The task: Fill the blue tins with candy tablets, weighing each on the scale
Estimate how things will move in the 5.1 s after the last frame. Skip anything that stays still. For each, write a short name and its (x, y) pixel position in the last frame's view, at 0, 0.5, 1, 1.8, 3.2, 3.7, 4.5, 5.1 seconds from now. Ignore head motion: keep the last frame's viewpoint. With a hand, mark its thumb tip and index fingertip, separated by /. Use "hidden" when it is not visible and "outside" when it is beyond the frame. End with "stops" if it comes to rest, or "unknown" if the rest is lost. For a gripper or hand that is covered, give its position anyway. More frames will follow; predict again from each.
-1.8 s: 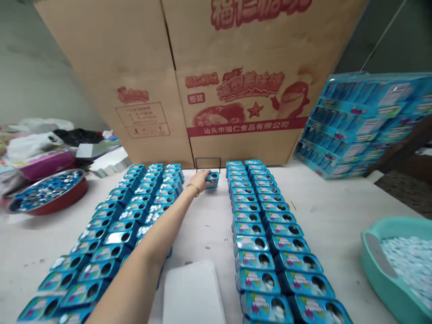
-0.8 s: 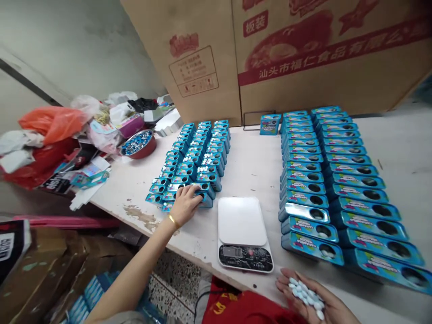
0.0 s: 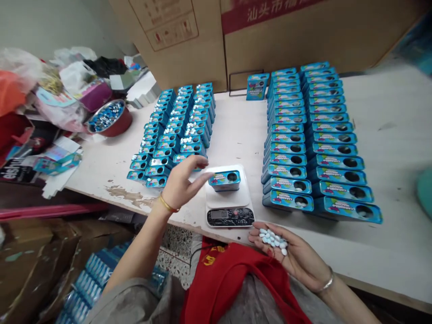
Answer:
blue candy tin: (225, 180) (225, 180) (224, 180) (212, 180) (226, 180) stops
handful of candy tablets: (273, 239) (272, 236) (254, 220) (238, 199) (258, 225) (273, 238) (255, 228) (254, 217)
left hand: (213, 176)/(211, 166) (202, 182)/(201, 177) (227, 191)/(220, 168) (216, 190)/(224, 188) (184, 191)/(183, 183) (191, 201)/(189, 193) (245, 222)/(253, 217) (234, 187)/(239, 184)
right hand: (265, 227)/(255, 224) (266, 224)/(254, 221) (250, 206)/(241, 205) (235, 186)/(231, 180) (253, 216)/(248, 207) (270, 227)/(260, 215) (251, 211)/(244, 202) (253, 206)/(243, 198)

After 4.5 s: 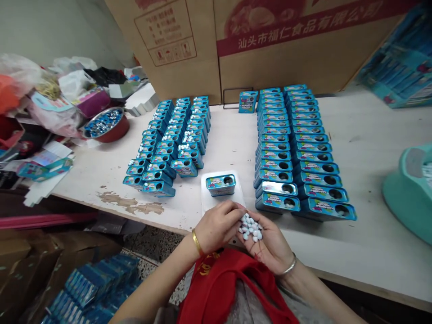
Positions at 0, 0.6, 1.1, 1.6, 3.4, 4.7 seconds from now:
blue candy tin: (184, 167) (184, 167) (184, 167) (184, 167) (186, 167) (222, 182)
handful of candy tablets: (250, 228) (249, 218) (253, 228) (266, 240) stops
left hand: (241, 222)/(249, 218) (231, 189)/(236, 186) (243, 212)/(248, 209) (276, 275)/(274, 269) (187, 170)/(185, 170) (197, 182)/(197, 176)
right hand: (246, 212)/(240, 204) (248, 207)/(238, 200) (250, 216)/(242, 211) (259, 228)/(250, 223) stops

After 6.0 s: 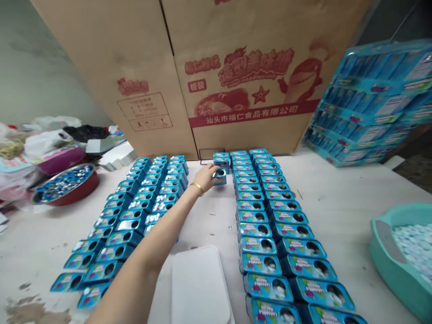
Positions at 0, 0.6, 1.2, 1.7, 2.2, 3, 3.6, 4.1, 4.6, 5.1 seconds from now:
blue candy tin: (219, 176) (229, 173) stops
blue candy tin: (157, 219) (157, 219) (183, 269) (201, 299) stops
left hand: (218, 179)/(220, 170) (211, 197)/(207, 185) (184, 282)/(183, 273) (196, 305)/(194, 276) (155, 304)/(158, 288) outside/(219, 305) outside (211, 309)/(214, 294) outside outside/(212, 315)

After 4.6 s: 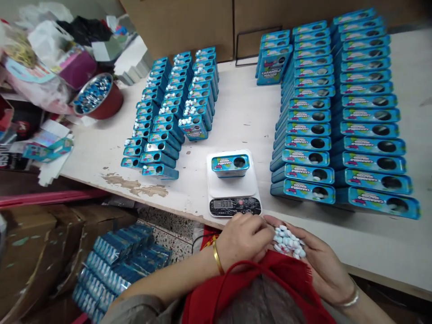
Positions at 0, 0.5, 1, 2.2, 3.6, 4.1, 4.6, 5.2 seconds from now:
blue candy tin: (230, 165) (230, 165) (230, 165) (229, 162) (254, 82) (269, 72) stops
blue candy tin: (194, 126) (194, 126) (194, 126) (194, 126) (194, 126) (194, 126) (194, 125) (232, 167)
handful of candy tablets: (288, 241) (285, 242) (291, 237) (276, 223) hidden hidden (281, 237) (308, 243)
left hand: (273, 242)/(270, 236) (242, 178)/(244, 170) (210, 160)/(210, 153) (232, 175)/(230, 158) (253, 88)/(256, 72) (250, 84)/(251, 69) (199, 131)/(199, 131) (242, 171)/(239, 148)
right hand: (283, 228)/(268, 217) (280, 226)/(261, 217) (284, 223)/(270, 214) (267, 208)/(256, 202) unknown

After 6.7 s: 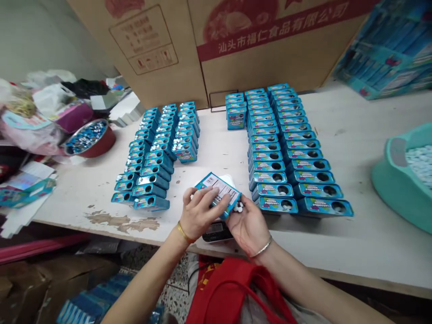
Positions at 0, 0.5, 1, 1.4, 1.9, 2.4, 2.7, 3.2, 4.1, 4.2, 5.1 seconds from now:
blue candy tin: (217, 194) (207, 197) (215, 191) stops
handful of candy tablets: (238, 207) (232, 207) (255, 225) (262, 244) (270, 261) (259, 246) (262, 245) (267, 254) (258, 245) (254, 239) (267, 244)
left hand: (218, 202)/(228, 197) (210, 206)/(219, 203) (219, 200)/(211, 186) (234, 232)/(233, 218) (267, 264)/(265, 259) (229, 209)/(231, 205) (225, 192)/(227, 188) (259, 252)/(261, 244) (248, 244)/(251, 243) (243, 233)/(247, 232) (204, 205)/(211, 197)
right hand: (240, 194)/(233, 188) (231, 194)/(229, 190) (253, 216)/(247, 210) (259, 234)/(251, 227) (262, 249)/(253, 239) (254, 234)/(241, 226) (256, 234)/(243, 225) (260, 235)/(251, 232) (249, 228)/(241, 220) (248, 219)/(238, 210) (263, 233)/(256, 228)

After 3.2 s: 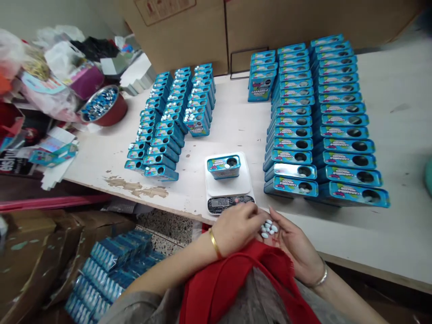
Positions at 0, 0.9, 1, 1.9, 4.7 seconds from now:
handful of candy tablets: (269, 229) (261, 219) (259, 213) (271, 219) (265, 220)
left hand: (261, 226)/(264, 219) (251, 217)/(254, 216) (248, 206)/(252, 206) (210, 176)/(218, 169) (199, 125)/(200, 125)
right hand: (264, 211)/(256, 207) (255, 203)/(247, 194) (255, 194)/(245, 184) (268, 209)/(262, 204) (266, 203)/(246, 206)

